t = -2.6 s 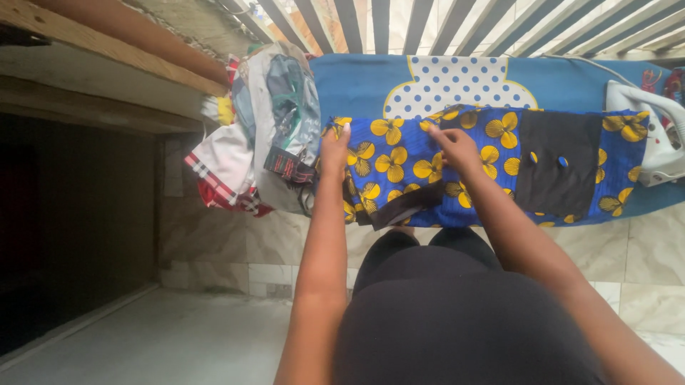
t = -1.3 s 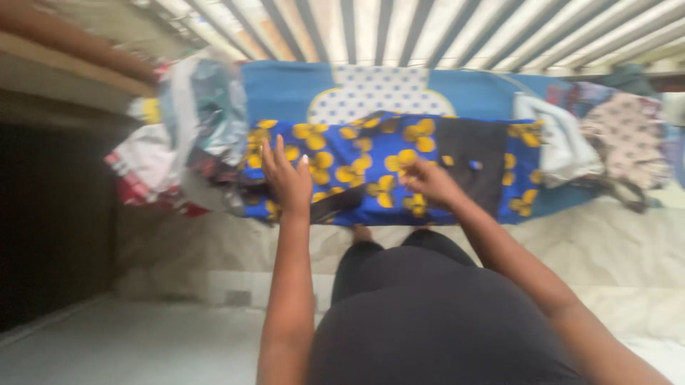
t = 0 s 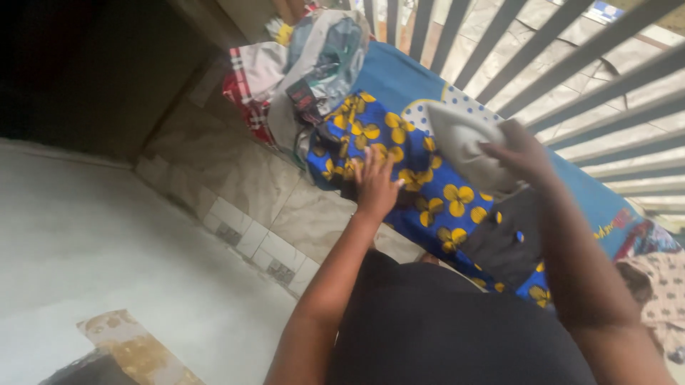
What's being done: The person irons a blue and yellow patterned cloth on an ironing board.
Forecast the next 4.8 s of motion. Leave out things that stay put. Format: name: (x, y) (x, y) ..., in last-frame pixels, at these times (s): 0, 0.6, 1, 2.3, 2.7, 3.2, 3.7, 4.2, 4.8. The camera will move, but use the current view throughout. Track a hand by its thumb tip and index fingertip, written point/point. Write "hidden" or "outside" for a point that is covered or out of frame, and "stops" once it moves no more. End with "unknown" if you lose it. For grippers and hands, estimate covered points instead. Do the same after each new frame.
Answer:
blue and yellow patterned garment: (433, 198) (433, 198) (433, 198) (449, 162) (450, 171) (441, 169) (453, 174) (447, 171) (442, 182)
white electric iron: (471, 148) (391, 117) (401, 136) (405, 180) (369, 165) (408, 189) (386, 180) (397, 194) (367, 183)
left hand: (404, 184)/(393, 154) (378, 179)/(350, 140) (378, 179)/(351, 140) (340, 173)/(327, 157) (342, 174)/(323, 156) (335, 166)/(325, 155) (328, 172)/(326, 169) (323, 178)/(332, 175) (309, 179)/(335, 175)
right hand: (483, 146)/(497, 130) (390, 105)/(388, 87) (399, 127)/(397, 111) (404, 176)/(394, 160) (368, 164)/(356, 146) (412, 198)/(396, 179) (384, 183)/(372, 165) (398, 211)/(381, 193) (360, 189)/(351, 168)

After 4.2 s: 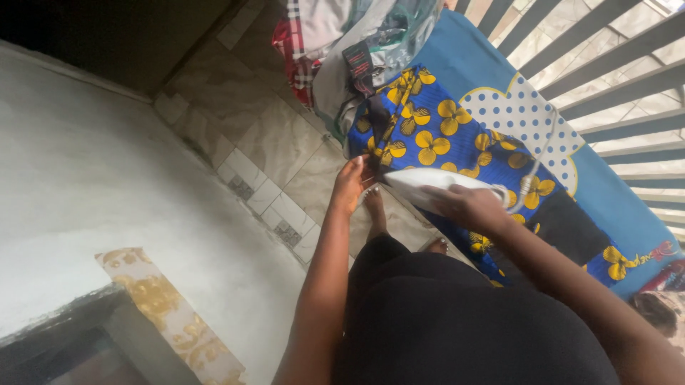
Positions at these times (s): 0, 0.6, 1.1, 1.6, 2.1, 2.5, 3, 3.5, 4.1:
blue and yellow patterned garment: (487, 171) (482, 180) (493, 174) (471, 188) (486, 194) (489, 193) (501, 191) (487, 159) (474, 156)
white electric iron: (439, 190) (412, 175) (465, 194) (503, 220) (538, 195) (538, 185) (574, 190) (645, 228) (608, 242)
left hand: (360, 159)/(369, 157) (347, 158)/(373, 158) (381, 161)/(375, 159) (406, 178)/(408, 178) (403, 172)/(401, 170) (403, 172)/(400, 167) (424, 153)/(418, 138) (406, 112)/(403, 107) (435, 195)/(429, 194)
right hand: (437, 208)/(423, 186) (404, 180)/(398, 156) (462, 189)/(465, 168) (505, 210)/(513, 194) (534, 184)/(538, 163) (535, 177)/(538, 156) (568, 180)/(571, 162) (667, 223)/outside (618, 239)/(630, 221)

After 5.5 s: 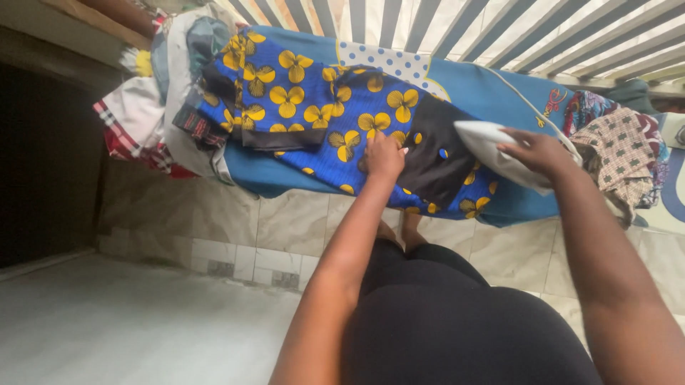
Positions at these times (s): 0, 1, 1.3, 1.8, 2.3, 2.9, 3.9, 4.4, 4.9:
blue and yellow patterned garment: (348, 126) (348, 126) (348, 126) (368, 128) (362, 166) (366, 168) (315, 130) (321, 141) (339, 148)
white electric iron: (508, 153) (435, 177) (472, 196) (505, 199) (546, 157) (550, 152) (473, 167) (471, 160) (493, 153)
left hand: (405, 151)/(398, 145) (384, 181)/(380, 172) (390, 202)/(392, 200) (422, 227)/(410, 211) (447, 242)/(442, 231) (424, 190)/(445, 192) (360, 204)/(351, 201) (382, 202)/(375, 200) (375, 201)/(366, 200)
right hand: (500, 149)/(502, 128) (430, 172)/(428, 152) (474, 199)/(468, 176) (510, 193)/(512, 173) (564, 149)/(557, 142) (574, 142)/(566, 142) (490, 158)/(487, 155) (484, 150)/(481, 146) (506, 144)/(502, 140)

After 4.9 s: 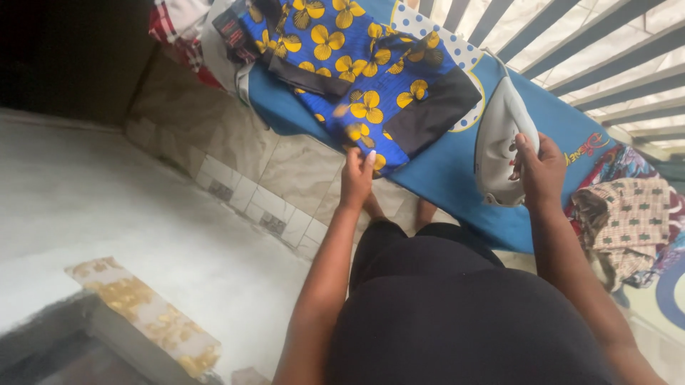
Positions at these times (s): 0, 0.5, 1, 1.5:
white electric iron: (505, 144) (467, 150) (409, 162) (386, 130)
left hand: (375, 156)/(368, 154) (374, 172)/(356, 166) (382, 174)/(367, 171) (379, 167)/(370, 166)
right hand: (521, 137)/(519, 135) (473, 147)/(479, 136) (403, 158)/(400, 136) (381, 119)/(379, 102)

